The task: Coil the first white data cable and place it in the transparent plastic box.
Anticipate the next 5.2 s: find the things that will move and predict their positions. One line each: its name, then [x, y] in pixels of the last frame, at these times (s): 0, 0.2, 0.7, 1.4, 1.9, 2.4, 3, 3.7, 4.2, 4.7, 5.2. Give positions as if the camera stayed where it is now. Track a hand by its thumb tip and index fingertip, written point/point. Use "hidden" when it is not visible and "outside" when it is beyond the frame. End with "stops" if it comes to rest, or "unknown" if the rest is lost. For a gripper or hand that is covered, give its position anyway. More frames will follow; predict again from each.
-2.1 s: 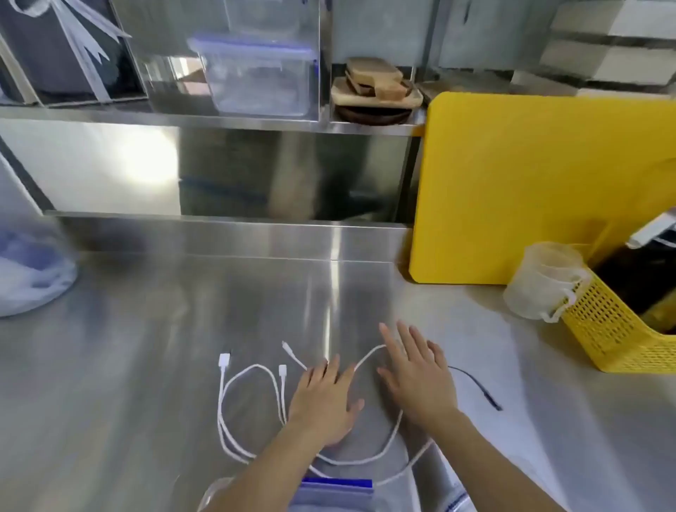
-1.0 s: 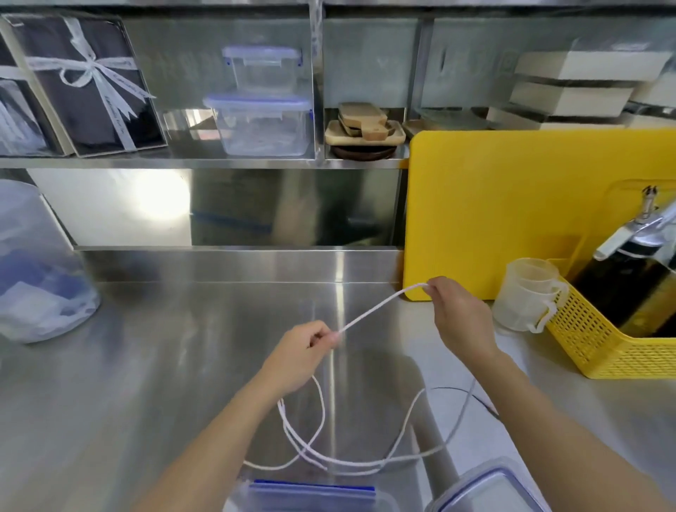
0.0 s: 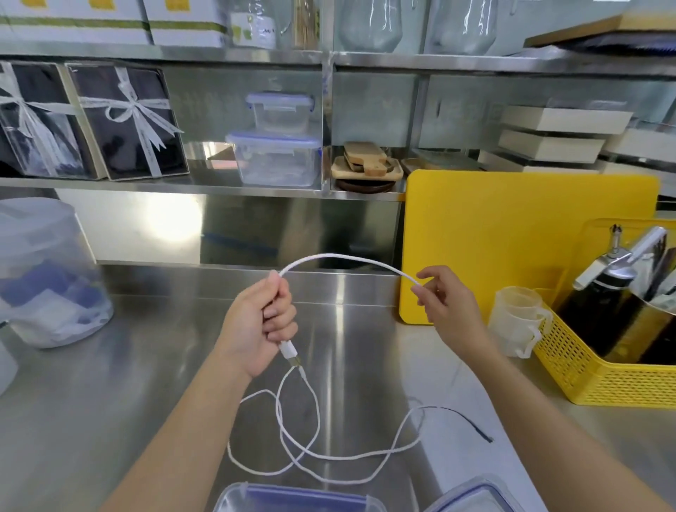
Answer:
white cable with wide USB plug: [380, 264] [356, 265] [309, 343] [337, 282] [324, 308] [335, 316] [326, 301] [305, 239] [255, 180] [297, 303] [351, 369]
left hand: [279, 274]/[284, 295] [243, 258]/[258, 264] [300, 292]/[321, 312] [298, 298]/[294, 320] [294, 302]/[289, 335] [310, 307]/[308, 341] [312, 312]/[306, 339] [248, 216]/[237, 258] [180, 173]/[187, 209] [291, 231]/[302, 277] [359, 284]/[352, 334]
right hand: [412, 283]/[414, 277] [401, 293]/[395, 291] [328, 335]/[315, 336] [335, 307]/[333, 313] [343, 306]/[354, 317] [359, 314]/[367, 323] [337, 283]/[332, 307] [389, 266]/[380, 276] [389, 281]/[367, 256] [322, 328]/[305, 323] [332, 326]/[359, 313]

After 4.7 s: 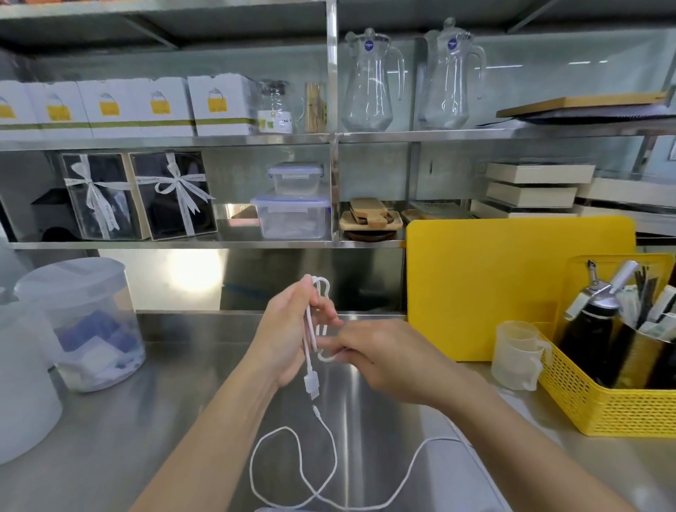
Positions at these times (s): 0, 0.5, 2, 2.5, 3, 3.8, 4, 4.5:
white cable with wide USB plug: [317, 327] [359, 379] [323, 366] [334, 386] [350, 385] [350, 370] [349, 369] [352, 380]
left hand: [311, 275]/[320, 308] [364, 314]/[360, 353] [303, 312]/[315, 337] [342, 351]/[340, 387] [341, 329]/[353, 338] [337, 332]/[340, 350] [337, 334]/[336, 355] [337, 346]/[349, 352]
right hand: [336, 348]/[323, 346] [344, 348]/[365, 336] [370, 423]/[336, 405] [338, 372]/[338, 346] [351, 326]/[355, 354] [369, 322]/[366, 328] [370, 326]/[366, 330] [351, 369]/[361, 344]

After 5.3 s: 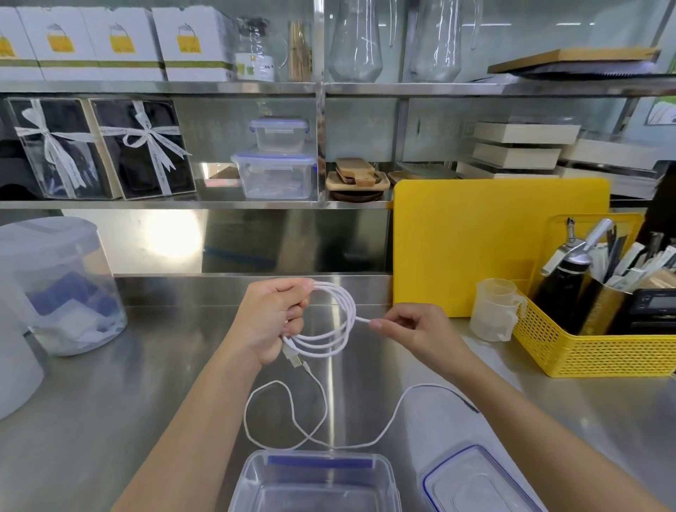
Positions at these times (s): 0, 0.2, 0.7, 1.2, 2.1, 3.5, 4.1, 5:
white cable with wide USB plug: [327, 325] [327, 334] [344, 357] [355, 351] [367, 349] [331, 359] [343, 350] [352, 366]
left hand: [310, 286]/[321, 293] [313, 299]/[323, 299] [339, 304]/[347, 316] [334, 339]/[340, 328] [371, 334]/[356, 338] [292, 328]/[288, 327] [319, 346]/[330, 348] [334, 347]/[339, 365]
right hand: [367, 320]/[380, 334] [384, 314]/[390, 329] [346, 300]/[339, 314] [354, 310]/[348, 316] [359, 303]/[358, 320] [336, 361]/[340, 353] [371, 355]/[359, 363] [366, 365]/[368, 371]

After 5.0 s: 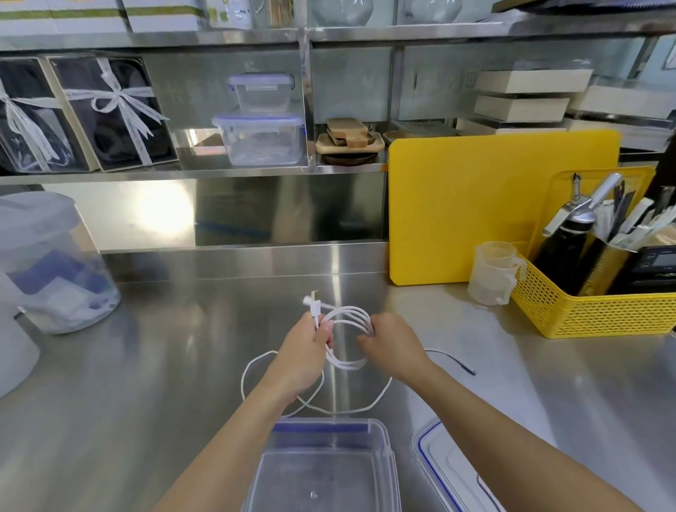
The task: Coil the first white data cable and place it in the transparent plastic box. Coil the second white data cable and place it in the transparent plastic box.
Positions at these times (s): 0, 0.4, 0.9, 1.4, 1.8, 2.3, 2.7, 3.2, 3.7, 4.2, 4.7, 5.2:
white cable with wide USB plug: [345, 335] [344, 334] [345, 341] [337, 353] [340, 349] [331, 376] [305, 421] [297, 465] [297, 481] [289, 472] stops
thin white cable with slim plugs: [306, 404] [306, 404] [306, 404] [306, 404] [306, 404] [306, 404] [306, 404] [306, 404] [306, 404] [306, 404] [306, 404] [327, 371]
left hand: [326, 317]/[331, 335] [324, 314]/[327, 333] [330, 319]/[337, 335] [328, 344]/[328, 358] [326, 342]/[334, 351] [322, 372]/[325, 362] [299, 403]/[296, 388] [286, 445]/[284, 436] [275, 451]/[280, 439] [292, 399]/[278, 395] [308, 410]/[308, 396] [319, 374]/[313, 374]
right hand: [359, 334]/[362, 339] [358, 332]/[351, 303] [356, 322]/[353, 327] [356, 351]/[357, 349] [348, 317]/[357, 327] [333, 362]/[343, 347] [315, 405]/[324, 393] [309, 443]/[319, 434] [310, 452]/[309, 445] [297, 416]/[311, 404] [352, 404]/[353, 390] [343, 384]/[350, 381]

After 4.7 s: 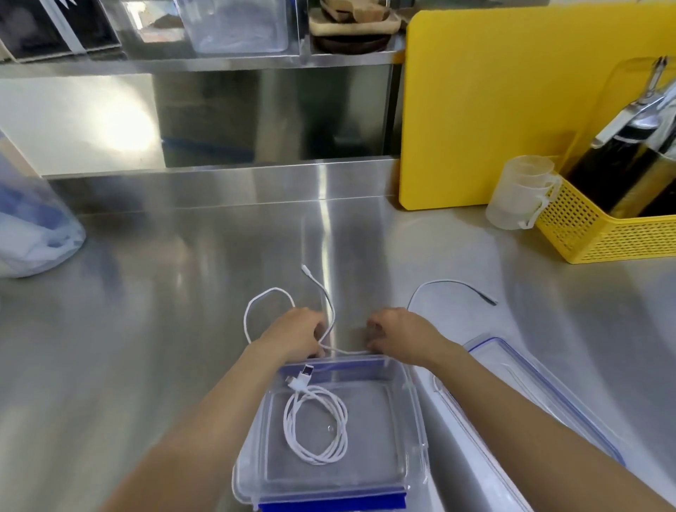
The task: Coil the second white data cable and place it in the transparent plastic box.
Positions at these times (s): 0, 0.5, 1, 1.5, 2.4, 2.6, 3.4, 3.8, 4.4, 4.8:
thin white cable with slim plugs: [333, 347] [344, 312] [360, 231] [347, 228] [335, 244] [343, 230] [308, 208] [274, 287] [313, 228] [270, 195]
left hand: [321, 350]/[320, 335] [332, 313]/[325, 314] [324, 256]/[301, 276] [342, 230]/[340, 237] [340, 230]/[334, 257] [328, 229]/[321, 259] [216, 203]/[238, 175] [300, 258]/[318, 281] [289, 232]/[294, 252] [208, 180]/[220, 194]
right hand: [370, 342]/[369, 327] [360, 323]/[367, 319] [417, 215]/[412, 221] [347, 237]/[355, 211] [343, 254]/[331, 221] [352, 227]/[355, 234] [382, 248]/[382, 250] [295, 272]/[286, 272] [342, 213]/[341, 236] [397, 242]/[369, 210]

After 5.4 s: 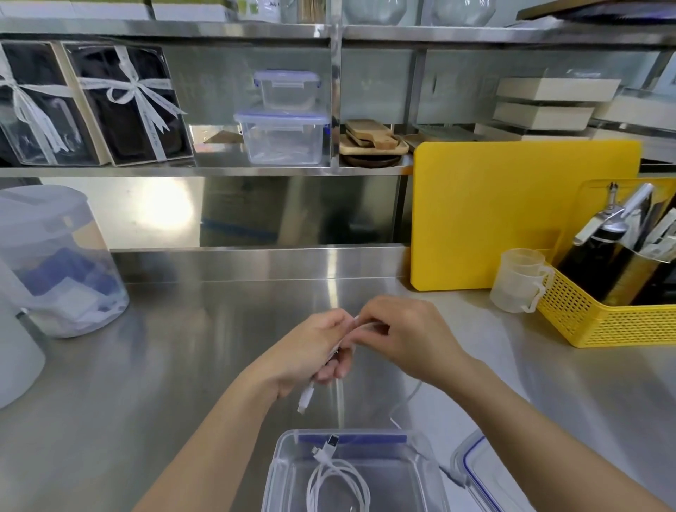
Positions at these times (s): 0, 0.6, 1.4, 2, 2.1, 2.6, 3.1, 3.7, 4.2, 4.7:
thin white cable with slim plugs: [343, 343] [327, 292] [350, 366] [342, 339] [345, 338] [347, 342] [367, 344] [358, 347] [368, 364] [365, 363]
left hand: [355, 315]/[352, 343] [291, 262]/[302, 277] [365, 320]/[363, 356] [332, 302]/[338, 320] [335, 302]/[340, 322] [338, 310]/[345, 326] [353, 308]/[356, 321] [349, 316]/[352, 324] [358, 345]/[354, 357] [380, 359]/[352, 345]
right hand: [343, 333]/[358, 330] [387, 331]/[387, 346] [354, 338]/[349, 333] [383, 345]/[392, 361] [387, 351]/[400, 364] [364, 329]/[375, 334] [376, 345]/[367, 324] [372, 328]/[370, 343] [372, 332]/[378, 344] [368, 337]/[369, 354]

